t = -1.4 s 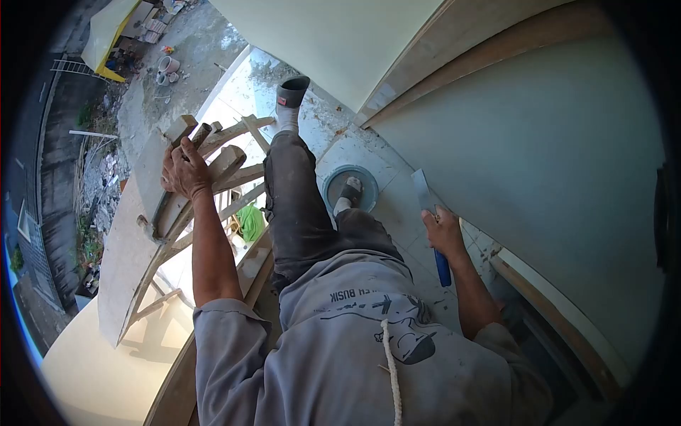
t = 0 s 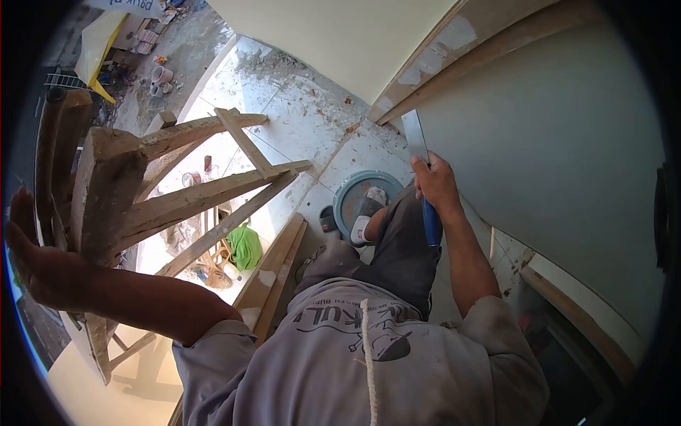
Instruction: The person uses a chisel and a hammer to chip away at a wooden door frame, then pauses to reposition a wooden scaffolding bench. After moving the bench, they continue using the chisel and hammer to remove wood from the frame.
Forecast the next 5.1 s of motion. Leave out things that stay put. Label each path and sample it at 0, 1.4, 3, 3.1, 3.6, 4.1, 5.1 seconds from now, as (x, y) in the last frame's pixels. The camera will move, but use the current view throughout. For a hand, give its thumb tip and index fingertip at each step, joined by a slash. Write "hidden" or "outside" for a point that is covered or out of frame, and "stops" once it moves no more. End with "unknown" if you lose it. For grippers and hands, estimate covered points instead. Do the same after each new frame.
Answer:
blue-handled chisel: (424, 179) (432, 304) (434, 245) (440, 252) (421, 282) (303, 279) (343, 221)
claw hammer: (45, 176) (45, 176) (45, 176) (45, 176) (45, 176) (54, 225) (453, 202)
right hand: (415, 158)/(415, 171) (427, 316)/(432, 300) (476, 326)/(476, 324) (476, 332)/(477, 329) (491, 302)/(486, 297) unknown

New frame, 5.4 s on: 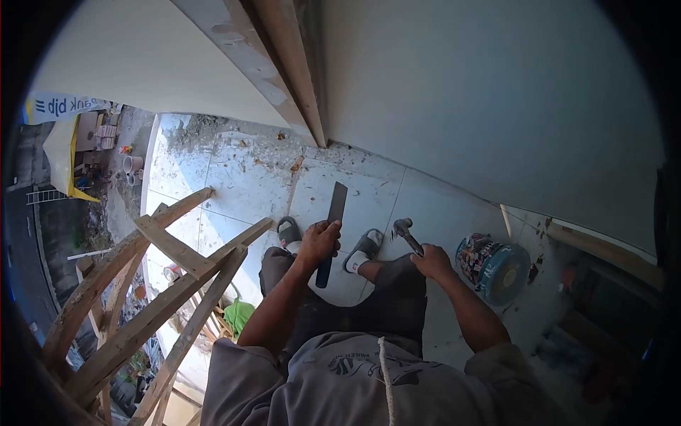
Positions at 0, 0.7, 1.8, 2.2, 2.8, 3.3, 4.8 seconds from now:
blue-handled chisel: (330, 234) (335, 186) (319, 177) (313, 175) (316, 174) (312, 177) (303, 174)
claw hammer: (424, 253) (377, 184) (368, 186) stops
left hand: (336, 220)/(336, 238) (334, 177)/(340, 188) (321, 168)/(322, 181) (315, 166)/(317, 178) (317, 168)/(319, 178) (311, 167)/(317, 179) (311, 171)/(305, 176)
right hand: (413, 254)/(421, 255) (370, 186)/(372, 181) (326, 157)/(322, 162) (315, 154)/(313, 157) (318, 156)/(317, 158) (319, 152)/(315, 155) (314, 144)/(307, 154)

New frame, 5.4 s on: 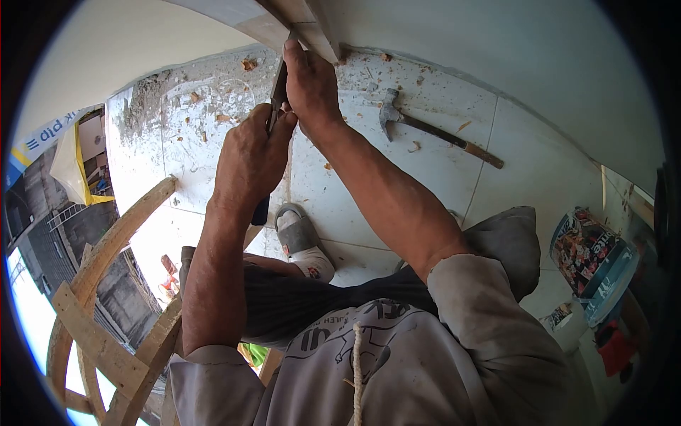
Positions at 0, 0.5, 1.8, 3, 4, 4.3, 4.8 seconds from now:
claw hammer: (437, 132) (437, 132) (437, 132) (437, 132) (436, 130) (440, 132) (424, 177)
left hand: (291, 115)/(276, 130) (290, 115)/(278, 131) (282, 111)/(272, 144) (283, 109)/(282, 140) (277, 103)/(278, 135) stops
right hand: (293, 42)/(282, 73) (292, 40)/(282, 70) (287, 43)/(281, 70) (289, 38)/(282, 72) (411, 125)/(408, 112) (415, 128)/(407, 113) (395, 198)/(387, 187)

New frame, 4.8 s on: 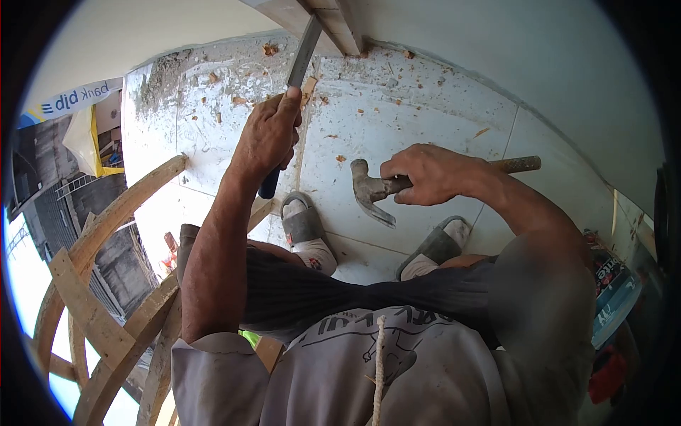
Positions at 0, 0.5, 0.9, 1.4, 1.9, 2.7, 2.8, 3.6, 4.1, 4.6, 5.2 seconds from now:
claw hammer: (436, 178) (357, 263) (344, 260) (346, 253) (349, 252) (350, 279) (344, 279) (433, 177) (448, 155) (452, 142) (464, 132)
left hand: (294, 88)/(294, 123) (301, 87)/(299, 124) (300, 86)/(300, 123) (297, 86)/(295, 125) (296, 85)/(294, 123) (301, 87)/(296, 122) (300, 87)/(295, 121) (312, 90)/(297, 114) (310, 100)/(296, 120) (309, 106)/(293, 119) (309, 87)/(275, 90)
right hand: (404, 196)/(397, 184) (337, 262)/(327, 251) (322, 261)/(311, 245) (318, 258)/(311, 241) (321, 258)/(313, 241) (326, 284)/(327, 262) (317, 281)/(319, 259) (393, 176)/(388, 169) (408, 149)/(404, 141) (409, 140)/(409, 130) (431, 128)/(429, 121)

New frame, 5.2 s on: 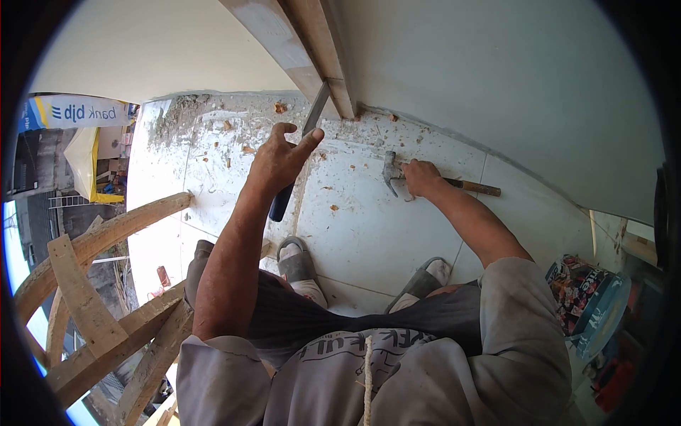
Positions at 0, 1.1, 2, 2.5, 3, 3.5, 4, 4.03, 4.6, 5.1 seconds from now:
left hand: (320, 136)/(291, 138) (116, 340)/(140, 330) unknown
right hand: (411, 179)/(409, 174) (398, 261)/(411, 241) unknown

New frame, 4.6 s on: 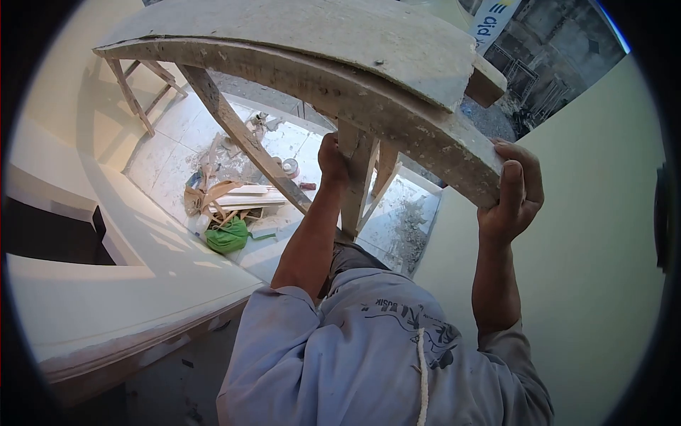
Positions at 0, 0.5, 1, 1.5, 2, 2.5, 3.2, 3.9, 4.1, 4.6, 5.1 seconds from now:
blue-handled chisel: (354, 349) (354, 349) (354, 349) (354, 349) (354, 349) (354, 349) (354, 349) (351, 347) (351, 344) (342, 375) (349, 374)
claw hammer: (331, 373) (331, 373) (331, 373) (331, 373) (331, 373) (331, 373) (297, 337) (319, 323) (319, 323) (317, 317) (325, 328)
wooden scaffolding bench: (309, 69) (311, 95) (369, 135) (369, 135) (369, 135) (369, 135) (369, 135) hidden hidden hidden hidden
left hand: (332, 135)/(346, 132) (333, 129)/(343, 122) (326, 212)/(326, 215) (428, 329)/(425, 321) (369, 398)/(372, 392) (355, 361)/(353, 362) (336, 365)/(335, 375) (343, 341)/(344, 346) (345, 338)/(346, 343) (328, 370)/(336, 370) (335, 371)/(341, 368)
right hand: (510, 163)/(499, 151) (492, 174)/(510, 155) (444, 284)/(446, 284) (396, 391)/(387, 390) (305, 388)/(298, 382) (325, 363)/(326, 369) (297, 349)/(293, 347) (318, 332)/(318, 330) (318, 331)/(318, 329) (317, 325)/(317, 323) (331, 332)/(331, 330)

